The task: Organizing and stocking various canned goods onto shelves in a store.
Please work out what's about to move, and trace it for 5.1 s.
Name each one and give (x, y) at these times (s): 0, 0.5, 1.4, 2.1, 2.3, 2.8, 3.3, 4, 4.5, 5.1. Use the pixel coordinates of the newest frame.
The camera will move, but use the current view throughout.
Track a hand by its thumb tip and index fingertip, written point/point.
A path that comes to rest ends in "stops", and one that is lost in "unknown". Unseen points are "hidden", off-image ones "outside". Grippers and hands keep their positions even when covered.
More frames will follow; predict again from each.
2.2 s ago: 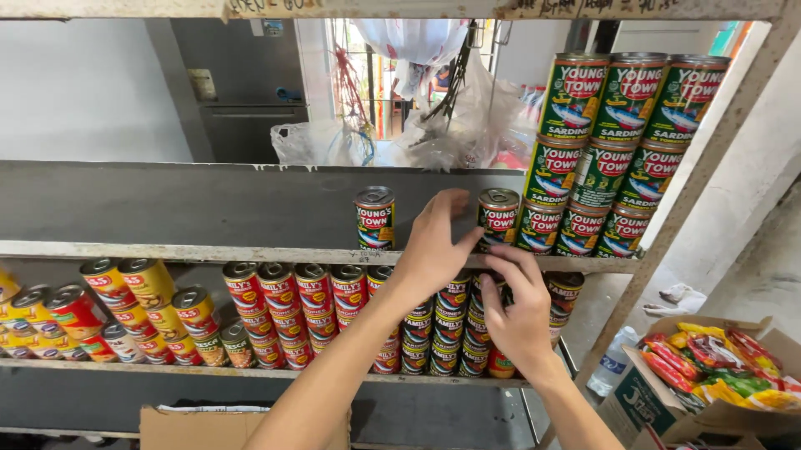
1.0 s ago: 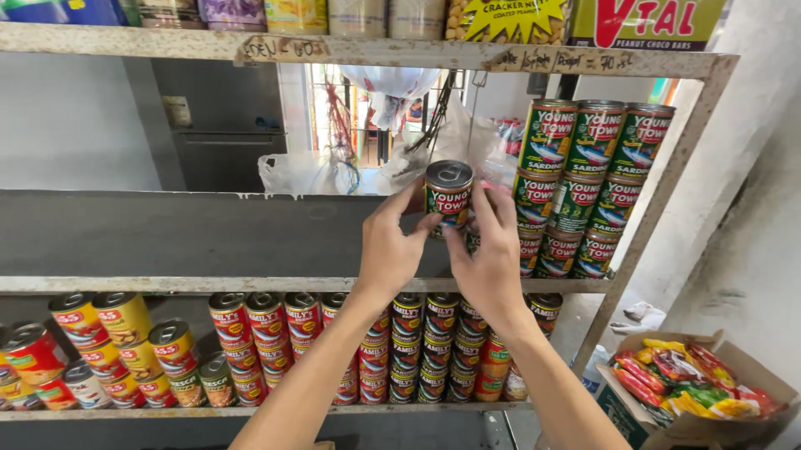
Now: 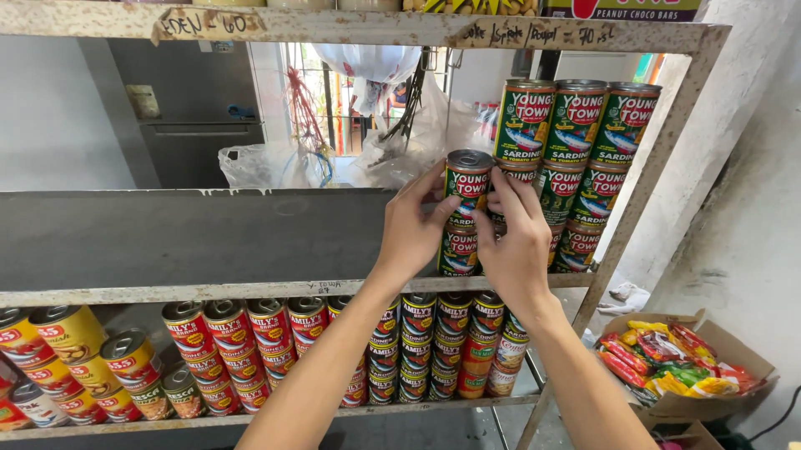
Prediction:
green Young's Town sardine can: (467, 188) (468, 183) (485, 191) stops
green Young's Town sardine can: hidden hidden hidden hidden outside outside outside outside outside (278, 442)
left hand: (456, 200)/(444, 156) (462, 210)/(444, 157) (312, 350)/(305, 315) outside outside outside outside outside outside outside/(258, 431)
right hand: (480, 214)/(496, 169) (482, 230)/(480, 199) (332, 353)/(323, 341) outside outside outside outside outside outside outside/(310, 424)

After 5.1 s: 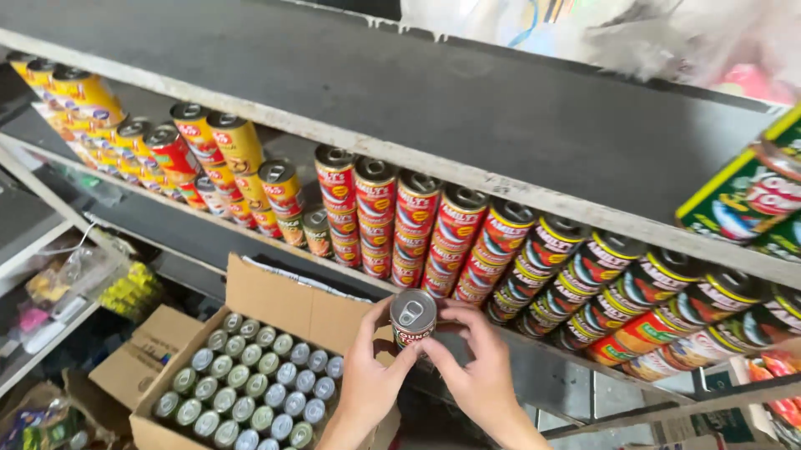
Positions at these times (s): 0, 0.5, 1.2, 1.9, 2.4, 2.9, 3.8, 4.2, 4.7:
green Young's Town sardine can: (413, 320) (680, 258) outside outside outside outside outside stops
left hand: (414, 346)/(391, 299) (652, 282)/(611, 195) outside outside outside outside outside (537, 327)/(527, 288) (301, 413)/(293, 402)
right hand: (427, 344)/(441, 313) (648, 310)/(690, 263) outside outside outside outside (787, 339)/outside (535, 371)/(535, 344) (372, 398)/(364, 378)

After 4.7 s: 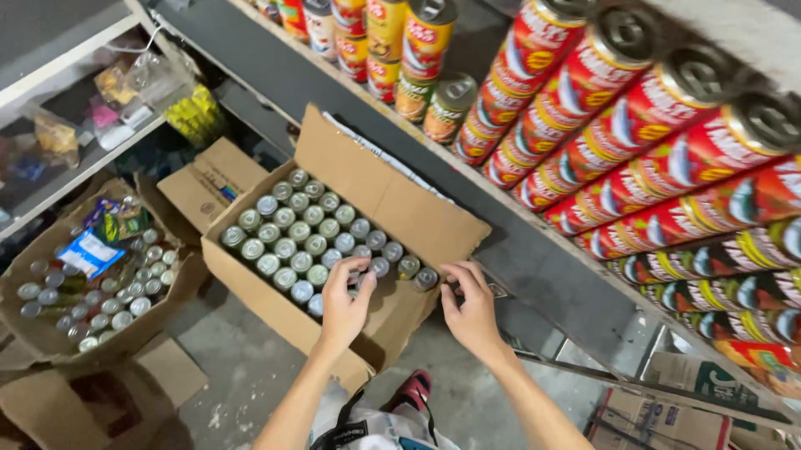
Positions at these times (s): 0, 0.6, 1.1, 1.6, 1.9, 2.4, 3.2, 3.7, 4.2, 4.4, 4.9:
green Young's Town sardine can: hidden (324, 310) (335, 309) (327, 312) (331, 309) (344, 275) (555, 280) outside outside outside outside
left hand: (372, 275)/(366, 262) (327, 313)/(322, 297) (332, 323)/(329, 304) (314, 321)/(319, 296) (313, 310)/(318, 295) (335, 275)/(347, 267) (527, 296)/(524, 245) outside outside outside outside
right hand: (444, 287)/(443, 267) (384, 310)/(380, 291) (352, 322)/(345, 289) (348, 329)/(340, 310) (348, 317)/(328, 296) (356, 278)/(359, 256) (528, 310)/(583, 249) outside outside outside outside

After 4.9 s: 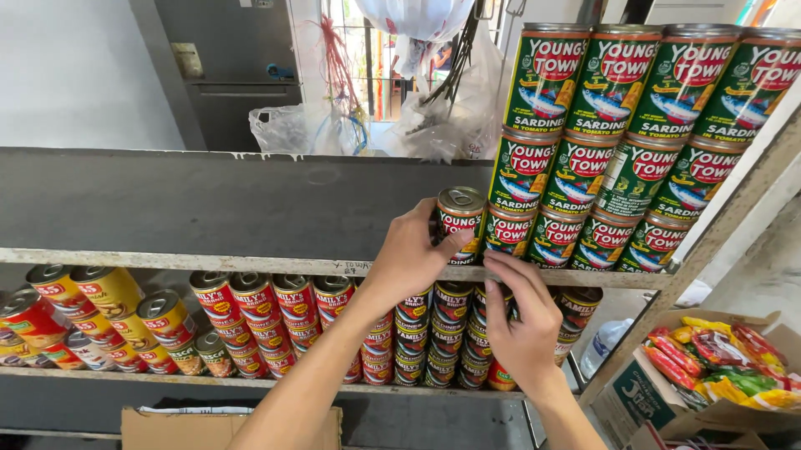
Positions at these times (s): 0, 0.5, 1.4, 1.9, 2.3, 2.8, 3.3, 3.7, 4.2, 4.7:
green Young's Town sardine can: (459, 225) (462, 222) (464, 225) (495, 243) stops
left hand: (468, 232)/(451, 210) (476, 251)/(448, 207) (472, 264)/(444, 204) (328, 401)/(316, 368) outside outside outside outside outside outside
right hand: (491, 279)/(490, 262) (490, 282)/(488, 264) (484, 292)/(485, 274) (404, 405)/(402, 397) outside outside outside outside outside outside

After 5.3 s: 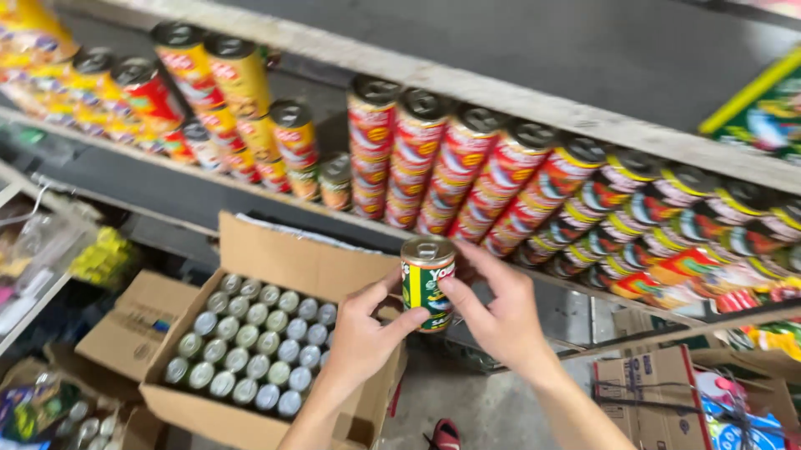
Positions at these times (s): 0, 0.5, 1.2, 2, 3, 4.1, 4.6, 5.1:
green Young's Town sardine can: (428, 284) (704, 175) outside outside outside hidden hidden hidden
green Young's Town sardine can: (330, 351) (330, 351) (330, 351) (330, 351) (330, 351) (330, 351) (330, 351) (343, 366)
left hand: (425, 311)/(409, 265) (683, 225)/(648, 138) outside outside outside (359, 384)/(348, 368) (343, 398)/(332, 377) (342, 404)/(333, 368)
right hand: (445, 282)/(455, 243) (728, 203)/(774, 160) outside outside outside (407, 368)/(405, 354) (363, 381)/(356, 370) (340, 376)/(353, 358)

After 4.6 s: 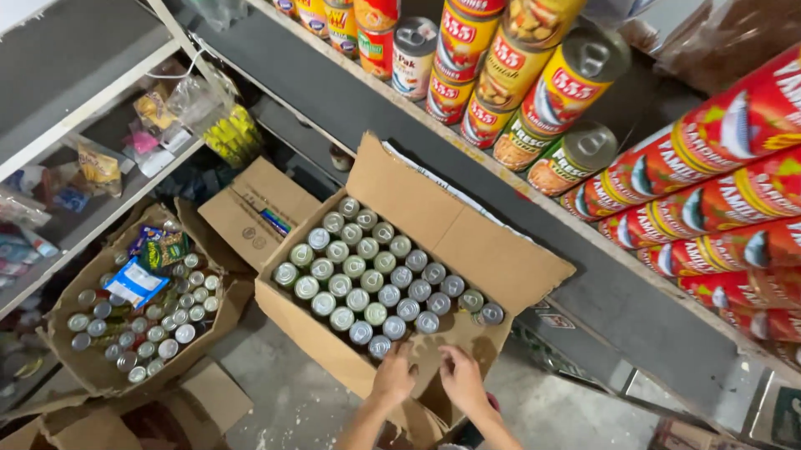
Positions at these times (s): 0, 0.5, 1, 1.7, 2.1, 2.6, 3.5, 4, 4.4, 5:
green Young's Town sardine can: (427, 324) (422, 333) (421, 346) (444, 378) (638, 425) outside hidden hidden hidden hidden
left hand: (416, 367)/(411, 341) (408, 368)/(409, 329) (404, 372)/(409, 336) (447, 388)/(438, 358) outside/(619, 379) outside unknown
right hand: (443, 361)/(439, 347) (414, 340)/(430, 327) (432, 341)/(437, 345) (456, 387)/(465, 360) (620, 435)/(668, 403) unknown

